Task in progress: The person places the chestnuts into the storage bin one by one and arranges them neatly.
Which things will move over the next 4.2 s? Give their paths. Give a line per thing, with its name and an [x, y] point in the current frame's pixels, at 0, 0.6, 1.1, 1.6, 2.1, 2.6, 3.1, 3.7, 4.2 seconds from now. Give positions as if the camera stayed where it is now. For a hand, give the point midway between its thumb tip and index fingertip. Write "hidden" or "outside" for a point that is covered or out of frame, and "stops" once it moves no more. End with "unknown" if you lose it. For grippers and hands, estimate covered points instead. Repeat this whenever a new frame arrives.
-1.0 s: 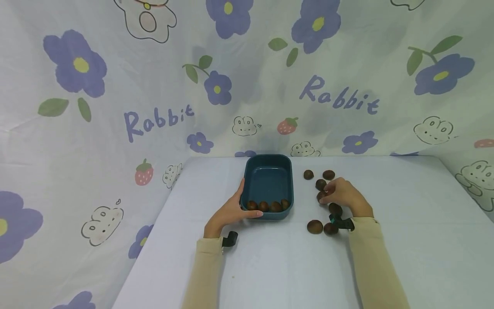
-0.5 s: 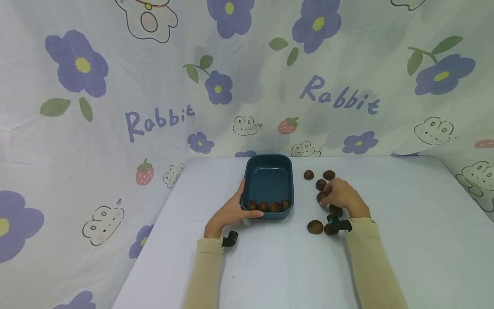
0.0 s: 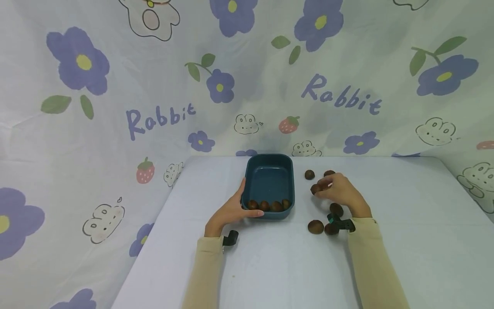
brown chestnut: [316, 190] [299, 178] [280, 177] [262, 182] [256, 188] [256, 195] stops
right hand: [309, 191] [293, 179] [274, 178] [254, 182] [249, 191] [248, 196] [248, 197] [294, 174] [314, 175]

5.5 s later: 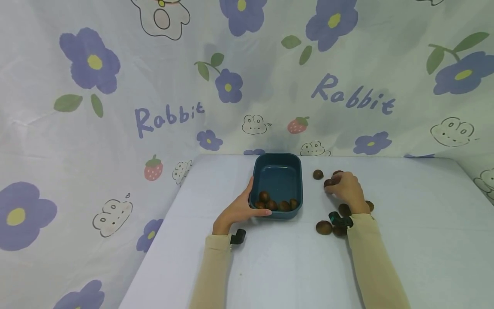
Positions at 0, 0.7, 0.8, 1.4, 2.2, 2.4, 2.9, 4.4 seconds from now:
brown chestnut: [329, 184] [318, 175] [315, 175] [304, 173] [283, 185] [278, 187] [276, 192] [274, 196]
right hand: [322, 185] [312, 177] [308, 177] [298, 175] [275, 186] [272, 189] [269, 194] [267, 196]

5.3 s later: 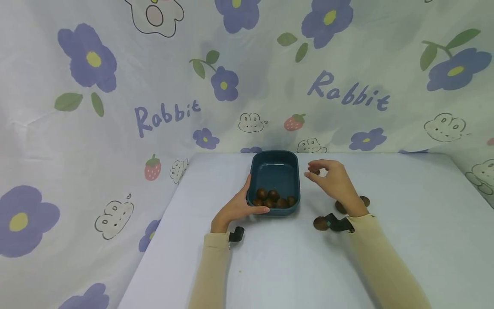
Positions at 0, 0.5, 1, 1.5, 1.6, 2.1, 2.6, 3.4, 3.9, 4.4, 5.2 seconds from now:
brown chestnut: [364, 201] [364, 201] [364, 201] [364, 201] [363, 201] [363, 201] [357, 195] [323, 187] [304, 185] [290, 189] [286, 193]
right hand: [300, 170] [349, 171] [365, 188] [359, 199] [358, 201] [358, 205] [351, 198] [318, 188] [297, 188] [283, 190] [279, 194]

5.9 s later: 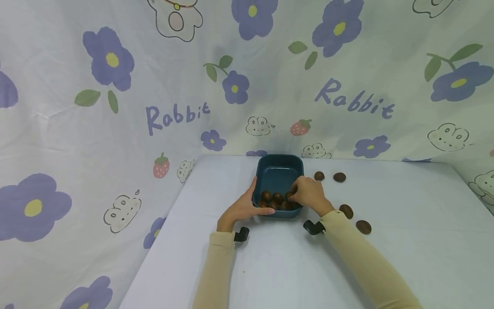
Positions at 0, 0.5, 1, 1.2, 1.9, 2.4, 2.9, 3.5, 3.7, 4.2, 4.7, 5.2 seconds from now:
brown chestnut: [346, 211] [346, 211] [346, 211] [346, 211] [346, 211] [346, 210] [346, 209] [345, 204] [342, 201] [326, 186] [306, 178] [286, 175]
right hand: [283, 197] [283, 198] [304, 182] [322, 183] [341, 201] [342, 209] [341, 211] [340, 208] [338, 204] [322, 187] [301, 179] [282, 175]

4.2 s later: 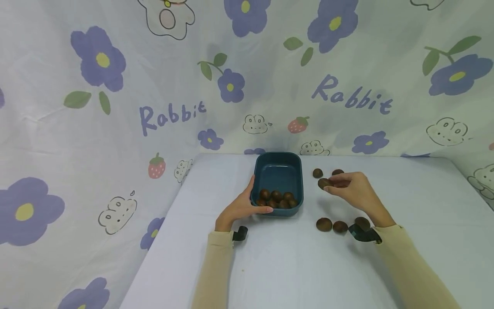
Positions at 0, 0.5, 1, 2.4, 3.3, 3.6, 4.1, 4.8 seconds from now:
brown chestnut: [323, 184] [303, 176] [283, 173] [268, 180] [265, 185] stops
right hand: [320, 185] [298, 178] [279, 174] [261, 181] [259, 185] [261, 177] [295, 156] [331, 164]

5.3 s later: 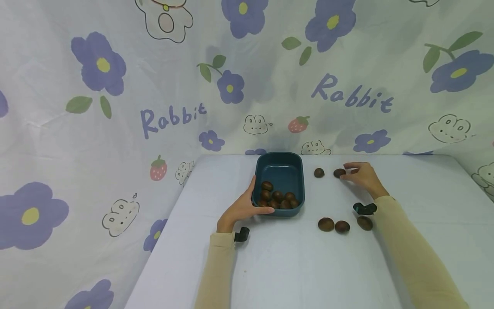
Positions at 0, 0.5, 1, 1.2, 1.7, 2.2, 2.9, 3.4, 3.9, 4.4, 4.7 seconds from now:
brown chestnut: [340, 173] [340, 174] [339, 175] [339, 174] [335, 172] [319, 166] [295, 163] [281, 169] [276, 175] [276, 182] [276, 183]
right hand: [336, 172] [334, 175] [334, 176] [334, 177] [331, 174] [315, 168] [290, 164] [274, 170] [270, 176] [270, 183] [271, 184]

